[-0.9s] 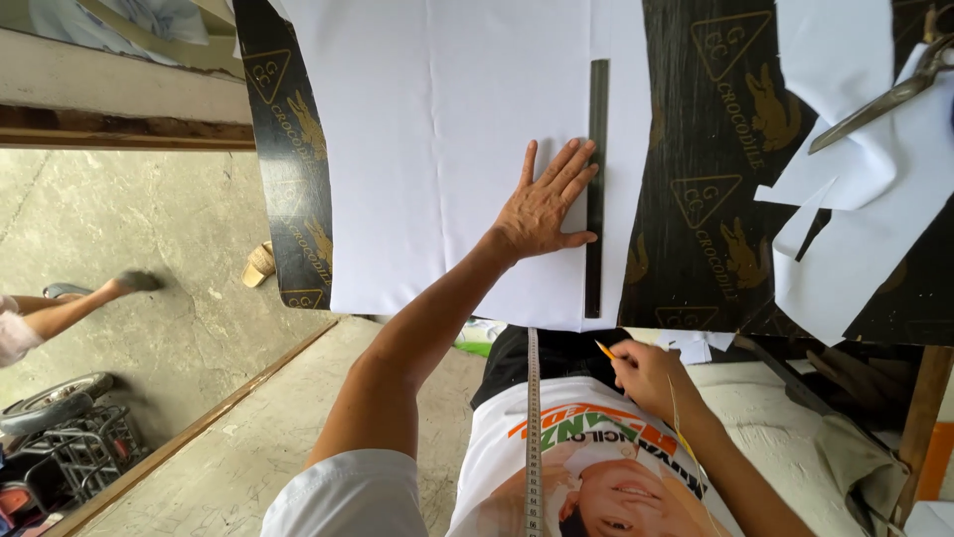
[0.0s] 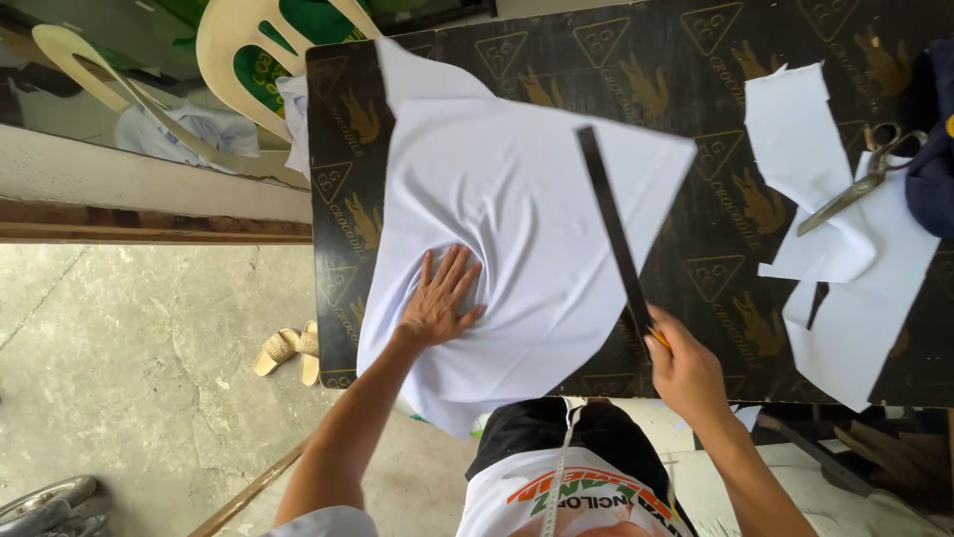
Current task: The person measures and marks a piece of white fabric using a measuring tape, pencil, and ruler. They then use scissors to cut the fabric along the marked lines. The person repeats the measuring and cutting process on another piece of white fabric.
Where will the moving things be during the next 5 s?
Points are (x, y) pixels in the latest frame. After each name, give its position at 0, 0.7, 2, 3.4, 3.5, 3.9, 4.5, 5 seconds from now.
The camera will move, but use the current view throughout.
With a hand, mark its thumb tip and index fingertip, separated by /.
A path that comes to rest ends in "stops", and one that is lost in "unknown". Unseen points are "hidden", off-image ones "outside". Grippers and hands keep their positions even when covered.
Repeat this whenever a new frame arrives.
large white fabric piece: (507, 239) (543, 206) (549, 217) stops
dark metal ruler: (617, 242) (647, 270) (675, 339) (682, 340) (682, 340) (682, 340) (807, 264) (830, 302)
orange pencil: (660, 340) (641, 365) (705, 435) (716, 271) (715, 287) (702, 433) (857, 338) (667, 458)
yellow and white measuring tape: (558, 474) (558, 474) (558, 474) (558, 474) (558, 474) (558, 474) outside (636, 475)
left hand: (484, 307)/(480, 260) (543, 123)/(533, 80) (699, 344)/(703, 281) (696, 348)/(706, 280) (695, 348)/(706, 280) (695, 351)/(706, 283) (611, 459)/(591, 423) (602, 439)/(616, 428)
right hand: (653, 342)/(649, 309) (633, 366)/(646, 334) (688, 434)/(680, 435) (717, 279)/(716, 277) (712, 296)/(714, 292) (706, 443)/(701, 438) (864, 347)/(869, 337) (664, 423)/(626, 427)

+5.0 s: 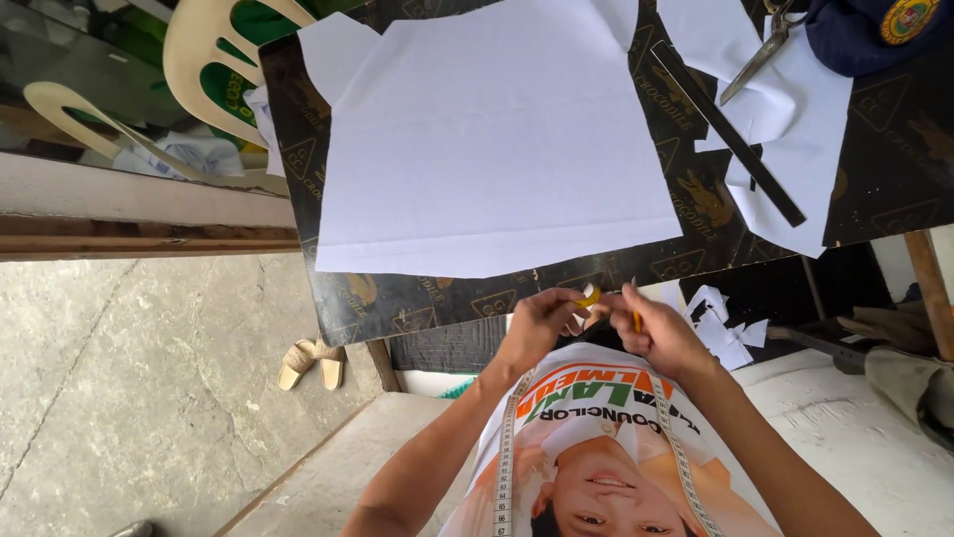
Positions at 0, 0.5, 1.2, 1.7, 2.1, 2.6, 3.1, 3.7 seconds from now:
orange pencil: (637, 316) (595, 295) (743, 279) (650, 249) (646, 253) (646, 250) (645, 248) (616, 235)
yellow and white measuring tape: (584, 301) (555, 299) (626, 218) (636, 206) (638, 206) (620, 208) (588, 210) (581, 217)
left hand: (570, 308)/(583, 297) (553, 275)/(576, 272) (619, 229)/(614, 232) (624, 230)/(610, 233) (621, 230)/(608, 235) (597, 230)/(586, 234) (563, 231)/(552, 238) (565, 233)/(552, 242)
right hand: (626, 285)/(596, 300) (571, 309)/(569, 304) (716, 269)/(708, 259) (643, 246)/(639, 234) (639, 249)/(636, 237) (639, 248)/(637, 236) (636, 246)/(635, 235) (596, 226)/(594, 215)

